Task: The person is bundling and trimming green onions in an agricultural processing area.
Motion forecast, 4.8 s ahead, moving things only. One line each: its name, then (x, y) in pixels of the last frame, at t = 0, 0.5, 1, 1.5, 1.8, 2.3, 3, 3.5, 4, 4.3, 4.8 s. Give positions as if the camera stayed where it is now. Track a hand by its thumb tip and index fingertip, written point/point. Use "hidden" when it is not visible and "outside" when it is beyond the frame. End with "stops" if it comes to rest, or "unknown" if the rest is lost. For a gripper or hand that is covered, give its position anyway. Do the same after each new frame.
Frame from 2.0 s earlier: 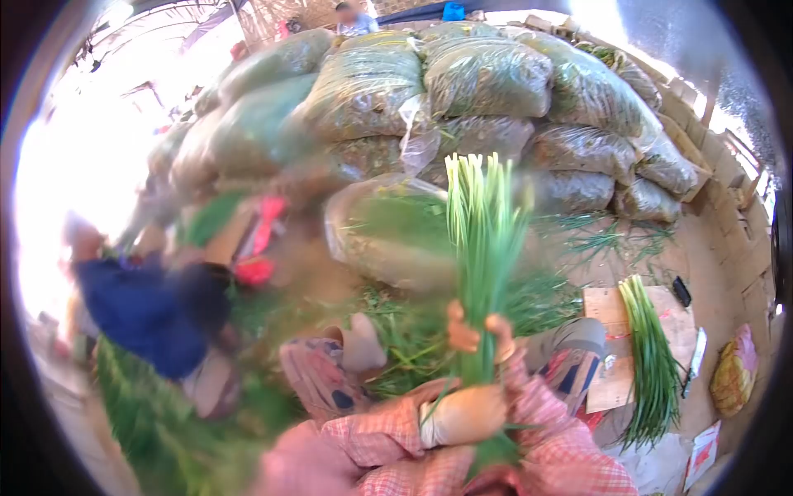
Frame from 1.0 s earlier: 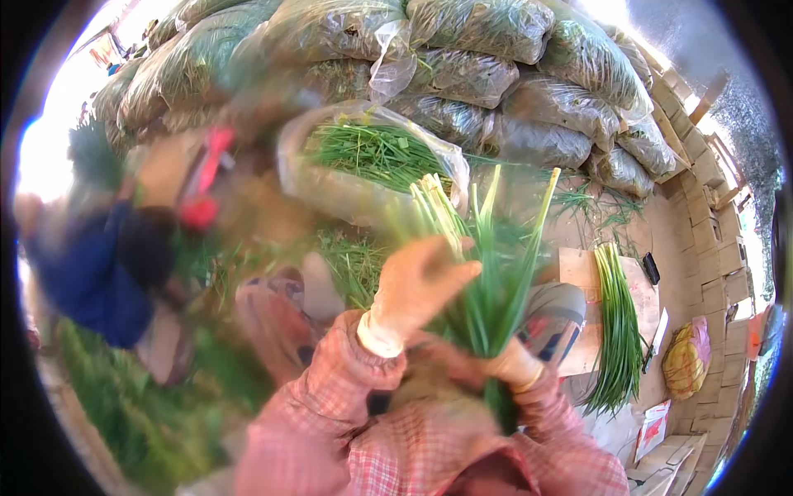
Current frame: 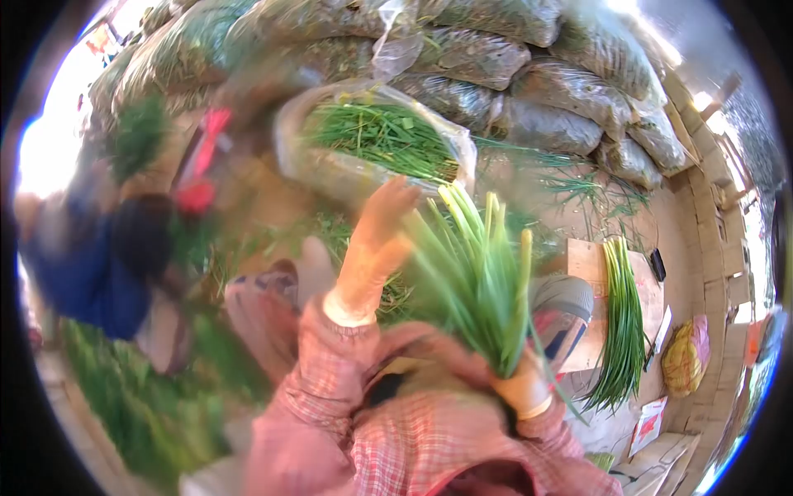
bunch of trimmed green onions: (481, 285) (453, 312) (447, 325) (442, 335) (426, 337) (437, 330) (427, 289) (444, 301) (481, 353) (376, 213) (432, 262)
left hand: (426, 246)/(400, 179) (424, 261)/(432, 231) (409, 282)/(403, 273) (390, 319)/(387, 309) (402, 330)/(400, 316) (271, 239)/(263, 240) (427, 268)/(418, 217) (435, 244)/(452, 237) (410, 249)/(427, 246) (228, 229)/(235, 228) (222, 145)/(221, 166)
right hand: (484, 362)/(502, 318) (461, 379)/(467, 356) (464, 389)/(471, 360) (456, 399)/(461, 366) (447, 396)/(457, 352) (459, 398)/(465, 365) (454, 371)/(463, 321) (563, 274)/(546, 253) (409, 250)/(393, 227) (637, 245)/(624, 225) (480, 363)/(604, 260)

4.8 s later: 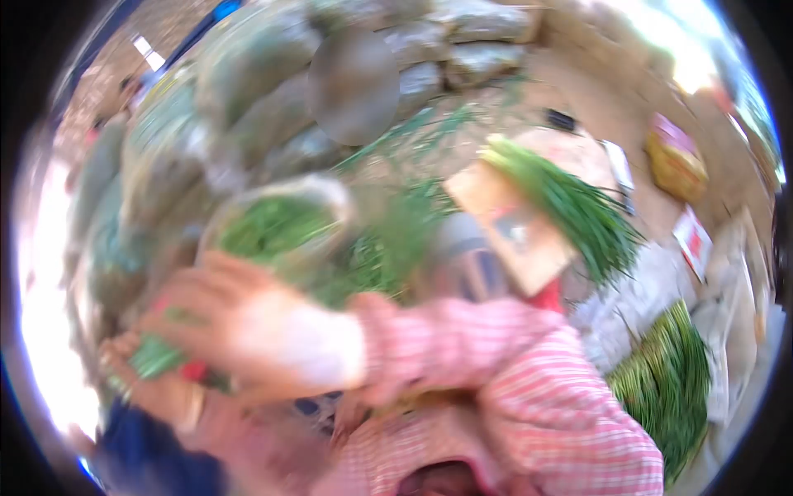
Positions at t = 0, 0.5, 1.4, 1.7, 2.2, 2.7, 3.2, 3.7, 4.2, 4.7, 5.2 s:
bunch of trimmed green onions: (167, 351) (572, 87) (513, 174) (520, 202) stops
bunch of leafy untrimmed green onions: hidden hidden hidden hidden hidden (236, 256) (234, 272) (238, 282) (245, 291) (262, 292) (247, 297)
left hand: (122, 349)/(129, 356) (489, 38)/(502, 38) (503, 173)/(497, 171) (326, 215)/(329, 214) (266, 245)/(267, 243) (241, 261)/(239, 264) (238, 282)/(240, 280) (231, 291)/(232, 293) (244, 297)/(244, 300) (253, 317)/(255, 315) (237, 311)/(236, 311)
right hand: (240, 385)/(162, 313) (581, 136)/(566, 60) (518, 206)/(525, 159) (397, 193)/(386, 174) (265, 231)/(252, 208) (254, 243)/(237, 229) (233, 258)/(227, 249) (233, 261)/(224, 255) (238, 285)/(235, 287) (225, 273)/(223, 273) (229, 283)/(218, 282)

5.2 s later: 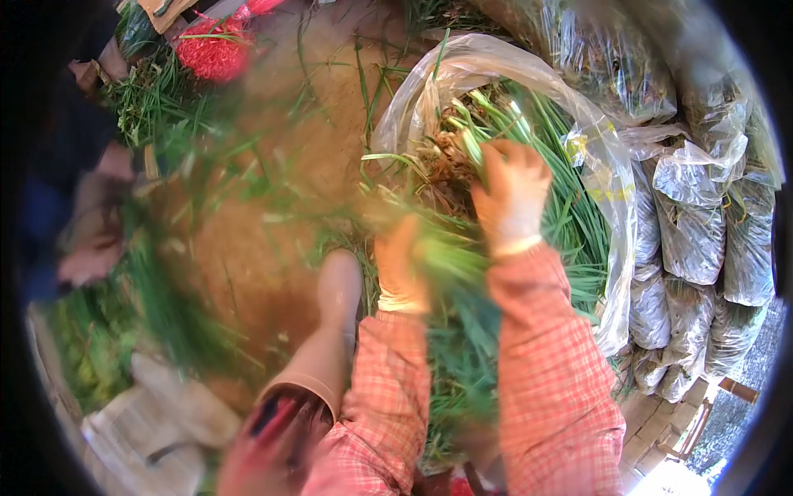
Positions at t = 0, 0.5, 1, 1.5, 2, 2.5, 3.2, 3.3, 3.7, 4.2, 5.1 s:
bunch of leafy untrimmed green onions: (461, 270) (463, 299) (470, 284) (409, 271) hidden outside outside outside outside outside hidden
left hand: (414, 225)/(411, 213) (423, 238)/(416, 234) (401, 249)/(390, 229) (272, 266)/(298, 208) unknown
right hand: (478, 181)/(483, 149) (457, 254)/(445, 223) (506, 180)/(493, 153) (507, 243)/(495, 223) (698, 411)/(651, 380) outside outside outside outside outside outside

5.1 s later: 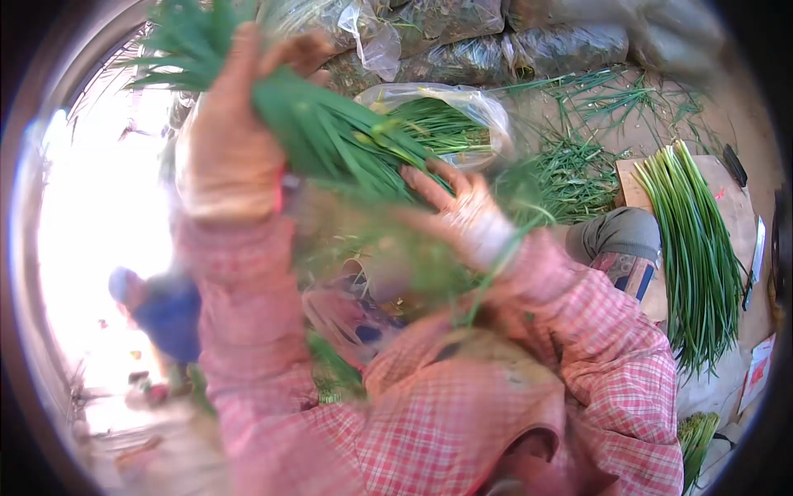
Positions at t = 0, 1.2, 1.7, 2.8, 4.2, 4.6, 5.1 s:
bunch of leafy untrimmed green onions: (353, 155) (377, 295) (363, 296) (337, 314) (357, 315) (374, 321) (370, 320)
left hand: (241, 34)/(302, 46) (234, 264)/(250, 257) (258, 315)/(269, 310) (251, 346)/(248, 340) (289, 375)/(297, 367) (292, 372)/(301, 363) (285, 370)/(296, 359)
right hand: (441, 231)/(410, 208) (415, 300)/(390, 291) (512, 185)/(501, 183) (508, 254)/(509, 253) (413, 280)/(418, 272) (486, 215)/(488, 185) (500, 168)/(504, 152)

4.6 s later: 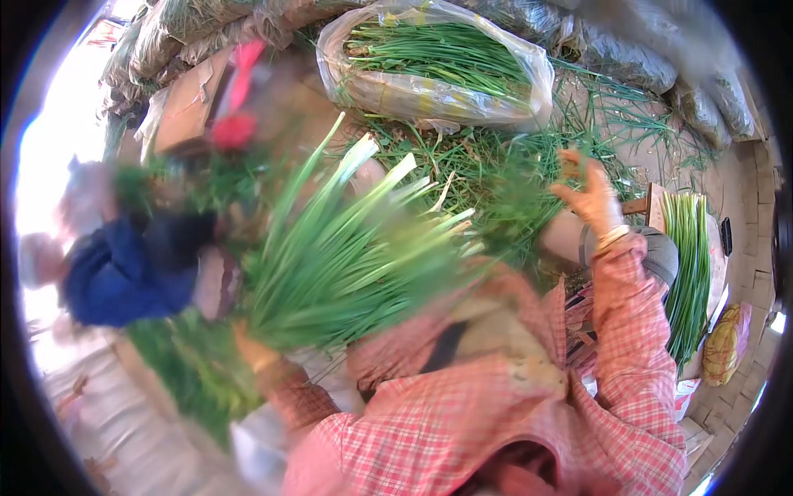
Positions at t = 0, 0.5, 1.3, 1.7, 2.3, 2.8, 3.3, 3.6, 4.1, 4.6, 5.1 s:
bunch of leafy untrimmed green onions: (347, 263) (348, 264) (364, 262) (368, 258) (349, 255) (368, 262) (356, 250) (358, 262) (364, 252) (348, 252) (334, 253)
left hand: (236, 322)/(247, 308) (230, 322)/(244, 305) (229, 294)/(248, 282) (225, 286)/(240, 285) (217, 277)/(228, 289) (228, 275)/(240, 282) (243, 289)/(261, 278) (261, 289)/(273, 273) (272, 298)/(282, 285) (283, 314)/(290, 302) (280, 324)/(286, 308)
right hand: (557, 185)/(565, 154) (584, 144)/(592, 130) (504, 144)/(502, 127) (491, 122)/(486, 127) (405, 166)/(407, 164) (432, 93)/(429, 90) (397, 153)/(397, 152) (396, 194)/(398, 183) (585, 114)/(598, 93) (593, 157)/(592, 155) (374, 283)/(384, 278)

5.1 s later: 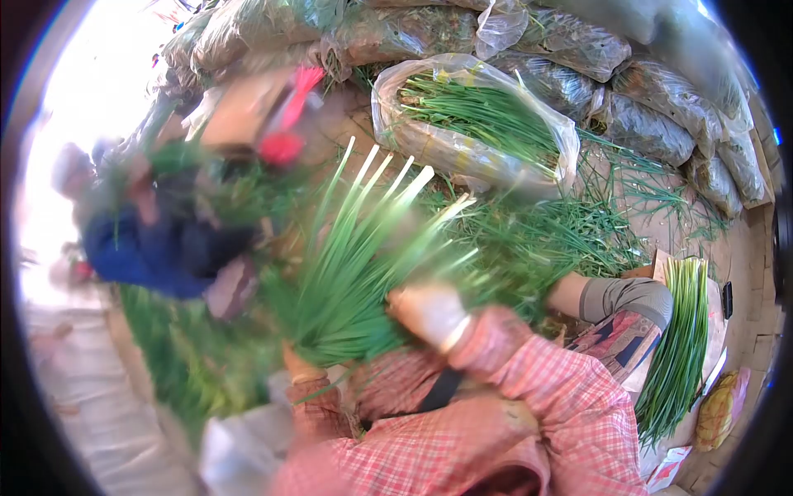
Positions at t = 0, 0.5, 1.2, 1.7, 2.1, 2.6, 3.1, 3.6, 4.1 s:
bunch of leafy untrimmed green onions: (359, 279) (375, 286) (378, 288) (378, 288) (379, 291) (367, 282) (375, 291) stops
left hand: (294, 332)/(302, 319) (303, 337)/(314, 327) (293, 342)/(307, 330) (301, 338)/(313, 325) (305, 339)/(317, 328) (311, 337)/(322, 326) (315, 337)/(328, 327) (308, 343)/(322, 332) (300, 338)/(313, 324)
right hand: (399, 305)/(408, 302) (683, 255)/(679, 267) (427, 413)/(424, 407) (472, 288)/(467, 269) (558, 244)/(563, 234) (440, 288)/(444, 299) (520, 246)/(523, 225) (514, 232)/(510, 230) (394, 389)/(395, 379)

